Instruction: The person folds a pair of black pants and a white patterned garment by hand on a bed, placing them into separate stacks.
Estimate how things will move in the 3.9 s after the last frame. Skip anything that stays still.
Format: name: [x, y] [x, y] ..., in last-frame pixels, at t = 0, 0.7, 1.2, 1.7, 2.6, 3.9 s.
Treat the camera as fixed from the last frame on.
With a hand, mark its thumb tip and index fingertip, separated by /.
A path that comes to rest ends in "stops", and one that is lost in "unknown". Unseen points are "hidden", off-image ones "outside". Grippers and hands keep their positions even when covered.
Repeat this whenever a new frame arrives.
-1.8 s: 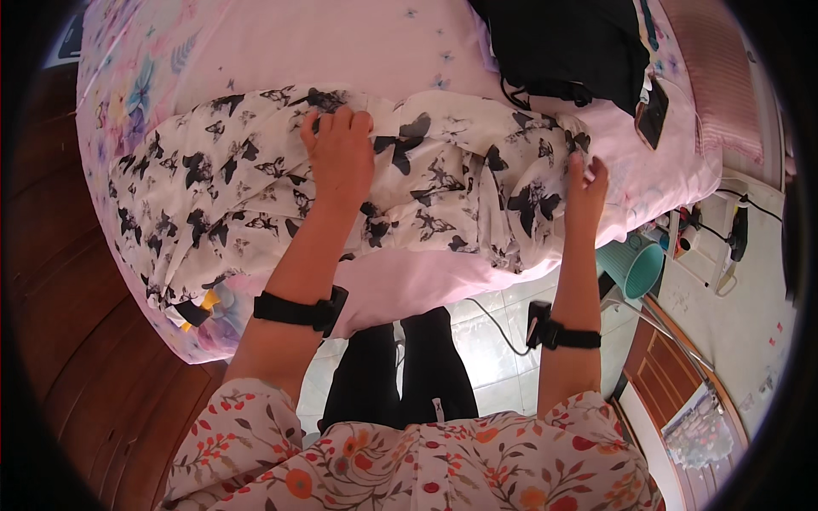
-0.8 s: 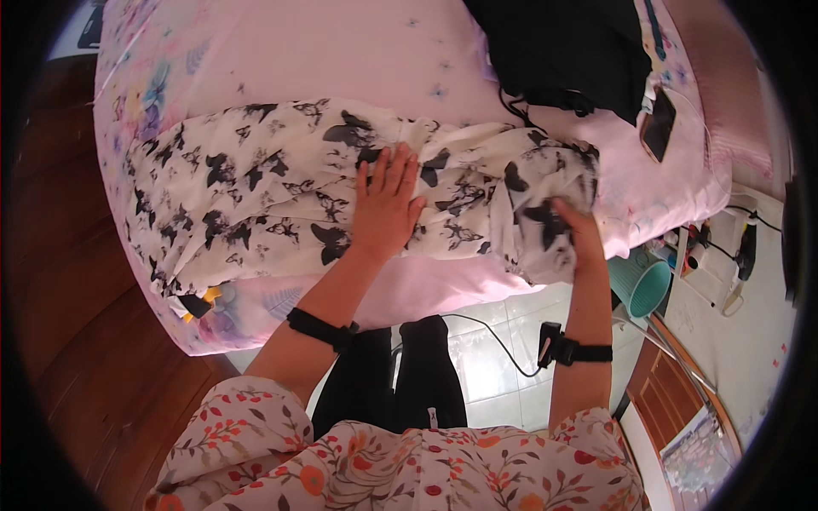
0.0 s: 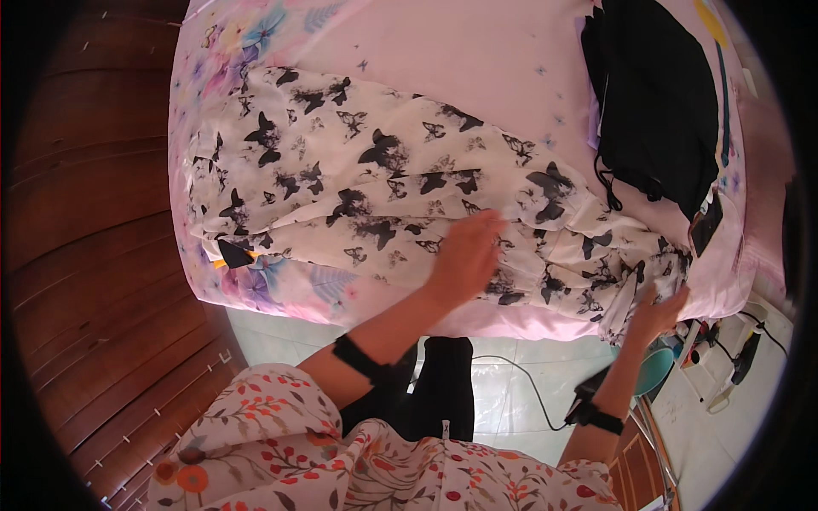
white butterfly-print garment: [428, 198] [343, 187] [291, 169] [320, 174] [311, 171] [333, 171]
left hand: [495, 250]/[501, 223] [237, 219]/[212, 222] [203, 201]/[198, 205] [209, 200]/[201, 199] [187, 188]/[190, 185] [223, 143]/[213, 147]
right hand: [656, 282]/[687, 285] [317, 242]/[307, 204] [276, 246]/[267, 230] [284, 251]/[275, 229] [259, 211]/[269, 171] [257, 206]/[261, 170]

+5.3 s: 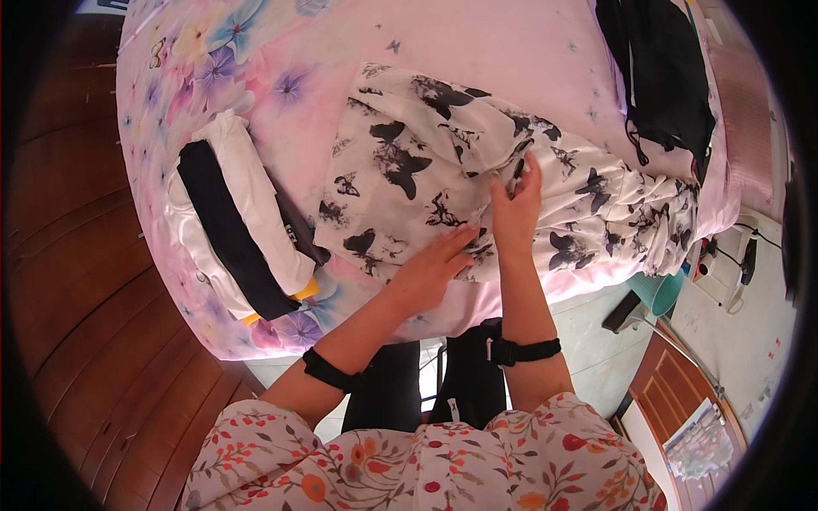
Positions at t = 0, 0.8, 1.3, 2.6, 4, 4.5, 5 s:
white butterfly-print garment: [479, 185] [491, 194] [499, 193] [594, 210] [561, 195] [557, 193] [567, 195]
left hand: [449, 269]/[468, 262] [348, 198]/[333, 192] [350, 207]/[338, 196] [533, 215]/[531, 182] [579, 246]/[589, 205] unknown
right hand: [494, 180]/[528, 155] [469, 169]/[481, 137] [457, 217]/[464, 180] [621, 219]/[617, 215] [657, 238]/[664, 239] [658, 233]/[666, 226] [663, 233]/[669, 220]

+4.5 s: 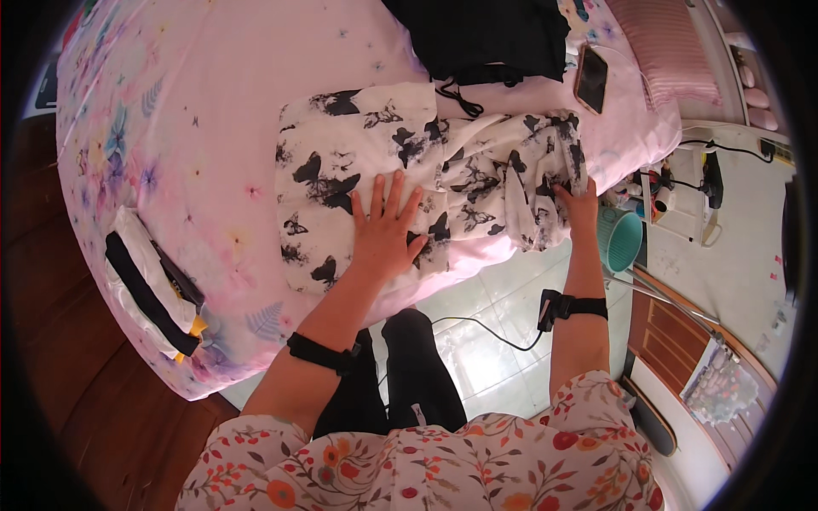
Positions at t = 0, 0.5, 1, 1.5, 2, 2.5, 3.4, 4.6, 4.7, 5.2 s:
white butterfly-print garment: [415, 181] [417, 181] [361, 194] [372, 186] [368, 186] [372, 198] [321, 112] [328, 148] stops
bundle of folded black pants and jeans: [483, 32] [483, 32] [483, 32] [483, 32] [483, 32] [483, 32] [483, 32] outside outside outside
right hand: [554, 186]/[570, 174] [554, 185]/[564, 167] [353, 237]/[389, 178] [326, 261]/[316, 233] [389, 198]/[407, 166] [414, 225]/[421, 201] [421, 105]/[413, 68] outside outside outside

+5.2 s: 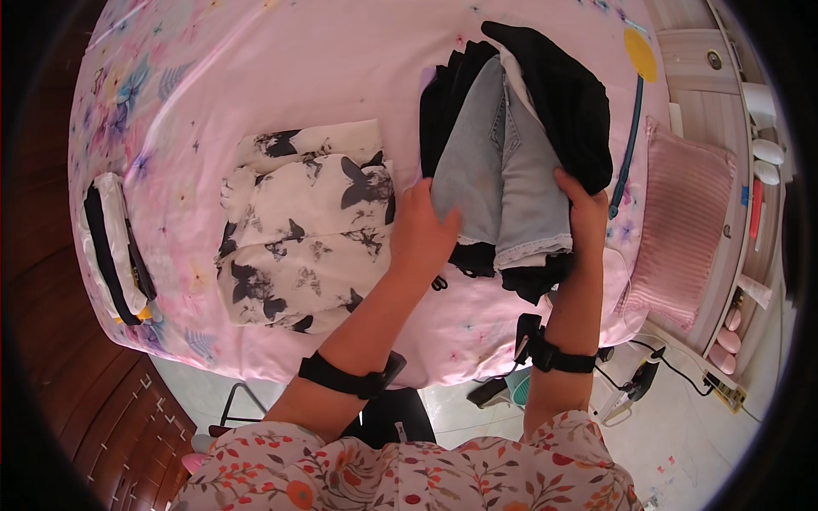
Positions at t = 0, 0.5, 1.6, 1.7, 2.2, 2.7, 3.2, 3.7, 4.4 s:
white butterfly-print garment: [308, 227] [308, 227] [308, 227] [308, 227] [308, 227] [308, 227] [308, 227] [316, 231] [504, 172]
bundle of folded black pants and jeans: [530, 147] [556, 139] [440, 234] [326, 258] [164, 253] [190, 226] [173, 237] stops
left hand: [446, 203]/[435, 179] [552, 228]/[551, 200] [407, 254]/[446, 226] [316, 273]/[363, 247] [153, 281]/[180, 263] [164, 270]/[156, 257] [252, 294]/[227, 253] [278, 254]/[273, 234] [467, 160]/[416, 113]
right hand: [558, 172]/[562, 157] [569, 167]/[569, 157] [418, 381]/[438, 351] [326, 396]/[324, 375] [130, 360]/[112, 340] [184, 318]/[164, 288] [388, 262]/[429, 245] [338, 267]/[355, 235] [549, 211]/[579, 203]

